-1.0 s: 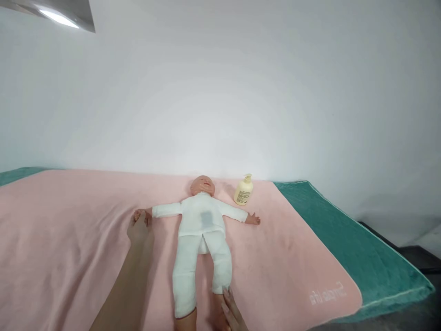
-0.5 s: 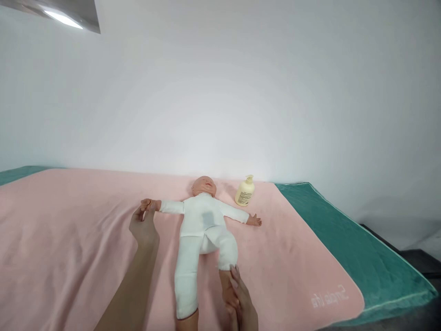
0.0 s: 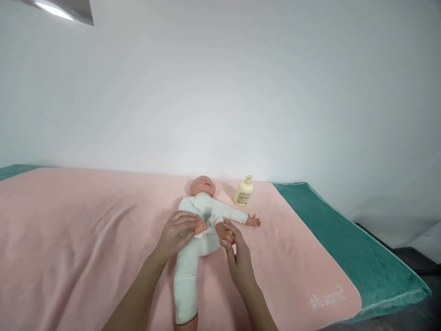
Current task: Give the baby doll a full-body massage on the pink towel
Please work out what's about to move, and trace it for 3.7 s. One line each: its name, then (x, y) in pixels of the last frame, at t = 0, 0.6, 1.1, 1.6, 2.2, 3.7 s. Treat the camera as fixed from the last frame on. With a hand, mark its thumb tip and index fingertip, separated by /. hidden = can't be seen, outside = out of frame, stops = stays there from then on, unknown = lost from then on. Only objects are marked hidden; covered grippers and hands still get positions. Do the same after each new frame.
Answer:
left hand: (196, 226)/(201, 223) (186, 216)/(186, 208) (148, 208)/(144, 204) (148, 208)/(144, 205) (195, 225)/(198, 221) (148, 208)/(147, 205)
right hand: (225, 238)/(224, 223) (227, 252)/(226, 235) (223, 325)/(225, 301) (218, 329)/(218, 310) (224, 237)/(224, 221) (226, 317)/(228, 297)

